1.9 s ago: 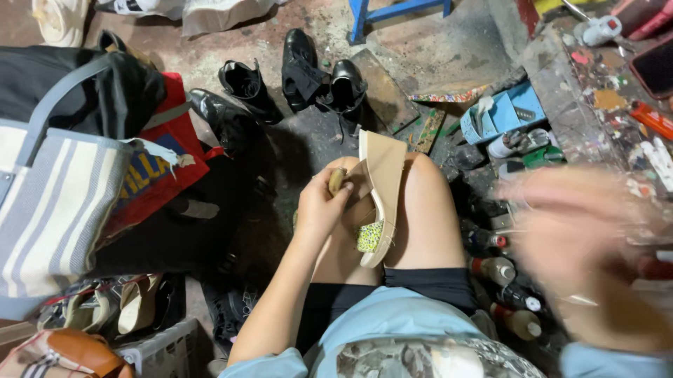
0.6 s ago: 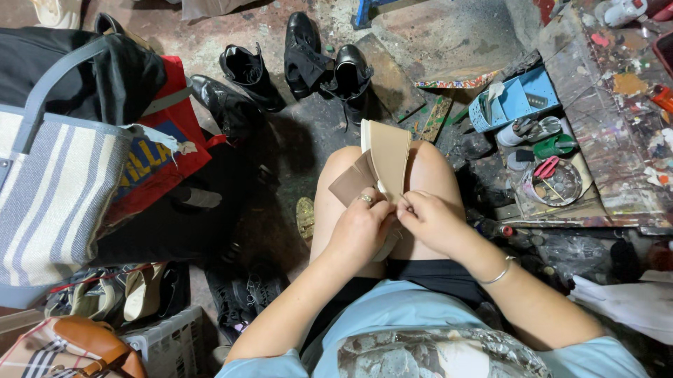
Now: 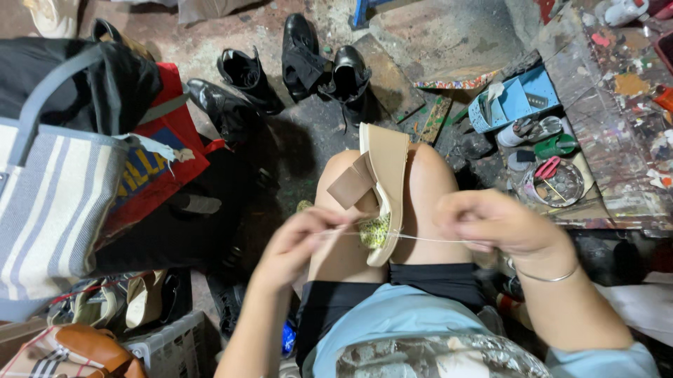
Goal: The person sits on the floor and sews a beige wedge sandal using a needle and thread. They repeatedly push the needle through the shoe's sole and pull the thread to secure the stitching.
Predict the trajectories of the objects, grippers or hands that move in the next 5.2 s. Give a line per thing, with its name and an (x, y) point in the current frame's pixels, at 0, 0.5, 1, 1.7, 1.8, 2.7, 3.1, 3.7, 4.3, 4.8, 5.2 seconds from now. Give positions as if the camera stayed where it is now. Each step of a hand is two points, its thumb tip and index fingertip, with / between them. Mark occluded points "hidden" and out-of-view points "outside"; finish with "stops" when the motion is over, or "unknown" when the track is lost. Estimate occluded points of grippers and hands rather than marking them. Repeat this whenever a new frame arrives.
beige wedge sandal: (383, 189) (381, 190) (383, 193) (384, 191) (382, 190) (378, 189) (377, 191) (382, 165) (379, 188) (383, 194) (375, 191)
wooden-handled stitching awl: hidden (454, 266) (440, 267) hidden hidden hidden hidden hidden hidden (451, 239) (444, 233)
white sewing thread: (405, 237) (293, 214) (406, 236) (409, 235) (407, 237) (401, 235) (402, 235) (408, 229) (408, 227) (422, 233) (373, 218)
left hand: (320, 240)/(324, 240) (256, 222)/(258, 218) (375, 224)/(373, 235) (380, 224)/(375, 228) (379, 223)/(373, 225) (372, 221)/(369, 224) (393, 228)/(378, 232) (408, 217)/(384, 224) (392, 217)/(374, 229) (400, 227)/(394, 233) (366, 245)/(369, 229)
right hand: (458, 233)/(448, 233) (406, 238)/(405, 234) (417, 216)/(417, 220) (420, 231)/(415, 229) (422, 240)/(416, 236) (404, 239)/(408, 239) (397, 248)/(404, 238) (416, 228)/(423, 229) (417, 238)/(411, 207) (425, 194)/(425, 212) (377, 215)/(390, 225)

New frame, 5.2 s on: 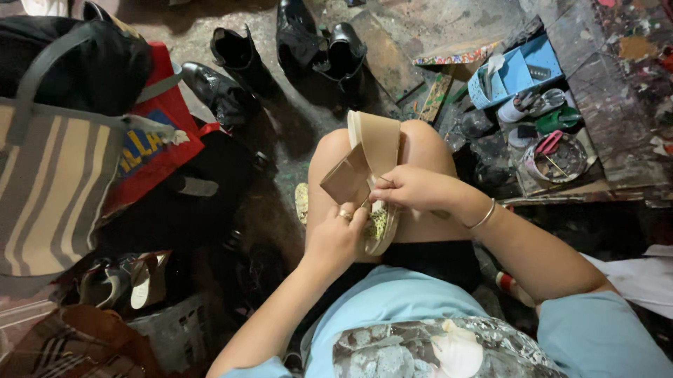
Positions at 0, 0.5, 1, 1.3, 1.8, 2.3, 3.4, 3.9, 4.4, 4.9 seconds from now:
wooden-handled stitching awl: (441, 213) (426, 220) hidden hidden hidden hidden (440, 218) stops
white sewing thread: (368, 200) (314, 212) (321, 213) (323, 213) (325, 212) (320, 213) (411, 221) stops
left hand: (361, 227)/(364, 211) (276, 197)/(277, 209) (262, 177)/(265, 185) (263, 177)/(268, 183) (275, 170)/(279, 176) (268, 192)/(274, 198) (389, 223)/(385, 213) stops
right hand: (373, 197)/(386, 207) (360, 198)/(362, 206) (360, 201)/(368, 202) (360, 200)/(372, 203) (364, 202)/(373, 204) (369, 201)/(375, 202) (435, 223)/(427, 205) (451, 224)/(420, 212) (445, 228)/(421, 213) (441, 233)/(419, 217)

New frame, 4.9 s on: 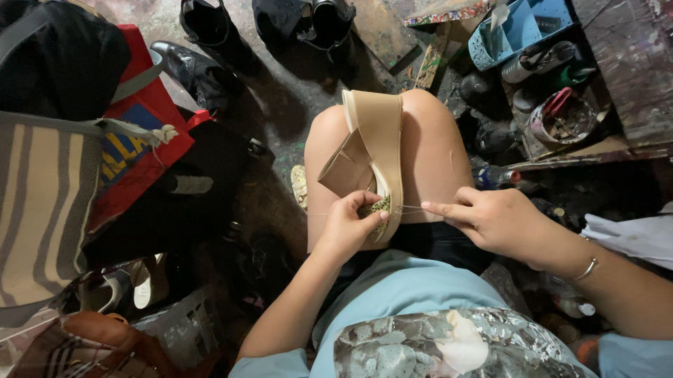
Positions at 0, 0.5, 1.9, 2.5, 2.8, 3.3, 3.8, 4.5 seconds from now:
wooden-handled stitching awl: (452, 208) (443, 211) (421, 216) hidden hidden hidden hidden (475, 224)
white sewing thread: (411, 210) (407, 212) (392, 215) (391, 219) (378, 217) (356, 214) (339, 224) (371, 216)
left hand: (386, 215)/(382, 204) (385, 212)/(379, 204) (376, 211)/(372, 204) (371, 214)/(373, 205) (374, 213)/(374, 208) (358, 219)/(360, 208) (321, 229)/(319, 228) (369, 213)/(376, 207)
right hand: (448, 223)/(423, 207) (450, 228)/(418, 210) (421, 229)/(396, 214) (417, 224)/(386, 209) (413, 229)/(384, 212) (398, 223)/(408, 212) (396, 223)/(407, 215) (407, 224)/(407, 218)

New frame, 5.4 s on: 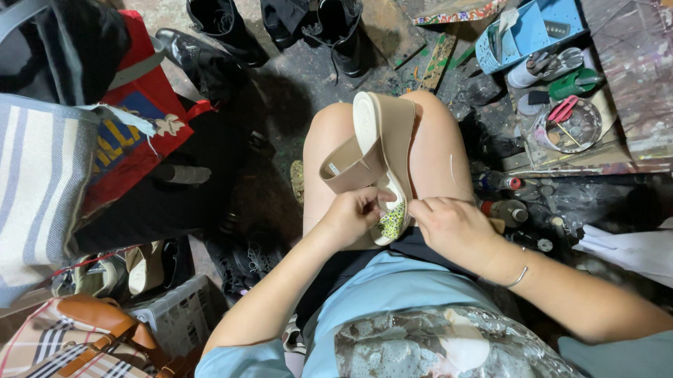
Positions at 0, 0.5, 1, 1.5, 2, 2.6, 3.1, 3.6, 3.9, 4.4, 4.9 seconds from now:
beige wedge sandal: (382, 164) (381, 166) (378, 168) (380, 165) (370, 166) (363, 167) (370, 164) (368, 167) (367, 168) (364, 166) (362, 164)
wooden-handled stitching awl: (492, 224) (500, 212) (525, 206) hidden hidden hidden hidden hidden hidden (434, 229) (417, 206)
white sewing thread: (381, 212) (385, 210) (418, 206) (435, 197) (406, 216) (392, 223) (391, 213) (440, 195) (393, 209) (374, 212) (332, 209)
left hand: (380, 219)/(391, 202) (388, 215)/(395, 203) (401, 231)/(396, 208) (388, 212)/(384, 213) (361, 206)/(362, 203) (352, 191)/(348, 198) (350, 188)/(347, 197) (348, 189)/(344, 198) (347, 190)/(344, 198) (344, 190)/(342, 199) (297, 218)/(293, 212)
right hand: (419, 221)/(417, 213) (426, 217)/(423, 215) (444, 211)/(436, 208) (446, 230)/(451, 188) (427, 217)/(419, 203) (392, 220)/(395, 215) (411, 227)/(400, 217) (614, 131)/(624, 111) (404, 225)/(403, 193) (410, 185)/(411, 195) (346, 185)/(347, 190)

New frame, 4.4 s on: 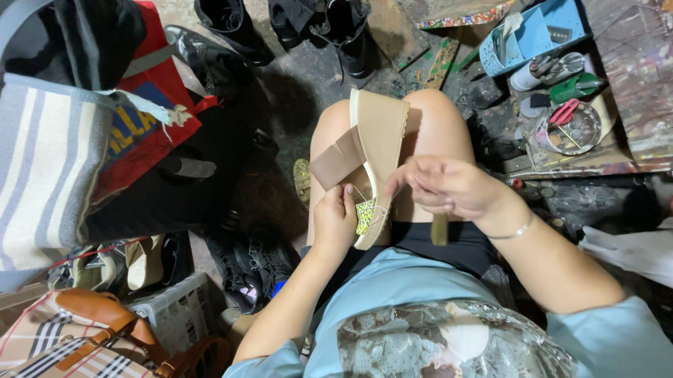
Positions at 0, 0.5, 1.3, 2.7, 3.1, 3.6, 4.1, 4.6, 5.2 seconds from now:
wooden-handled stitching awl: (440, 226) (423, 205) (434, 205) hidden (456, 206) (456, 204) (448, 206) (438, 208) (429, 209)
white sewing thread: (381, 208) (338, 204) (327, 210) (429, 194) (421, 196) (421, 195) (421, 195) (419, 194) (419, 201)
left hand: (350, 186)/(348, 196) (302, 212)/(299, 205) (274, 181)/(280, 190) (396, 210)/(394, 208) (389, 212)/(385, 204) (388, 211)/(386, 204) (388, 210)/(385, 204) (385, 204)/(383, 201) (382, 204)/(379, 197)
right hand: (417, 181)/(419, 191) (353, 181)/(354, 187) (370, 190)/(371, 195) (458, 191)/(466, 180) (458, 218)/(424, 204) (453, 217)/(423, 204) (453, 223)/(419, 207) (445, 221)/(410, 204) (439, 222)/(399, 204)

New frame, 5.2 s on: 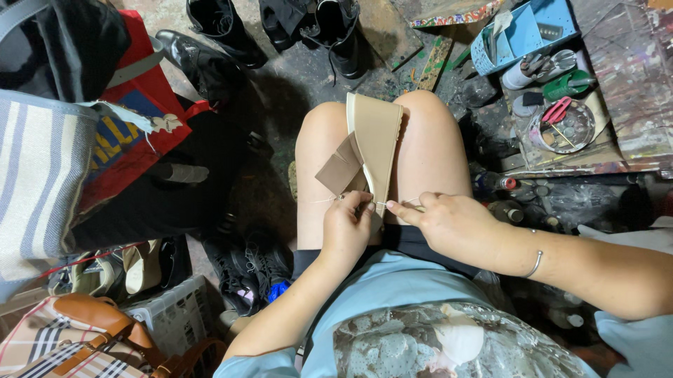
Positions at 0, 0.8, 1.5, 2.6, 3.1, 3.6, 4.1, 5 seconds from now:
wooden-handled stitching awl: (419, 209) hidden hidden hidden (473, 213) (464, 216) (489, 214) (497, 196)
white sewing thread: (408, 202) (322, 205) (318, 205) (355, 217) hidden hidden hidden hidden
left hand: (372, 206)/(369, 199) (359, 210)/(369, 190) (348, 223)/(358, 209) (347, 232)/(348, 226) (360, 208)/(370, 199) (373, 211)/(375, 205) (382, 219)/(389, 199) (388, 213)/(388, 196)
right hand: (428, 222)/(388, 205) (408, 220)/(408, 208) (396, 212)/(406, 207) (396, 212)/(406, 207) (406, 216)/(402, 209) (406, 217)/(401, 214) (418, 216)/(415, 211) (422, 209)/(415, 205)

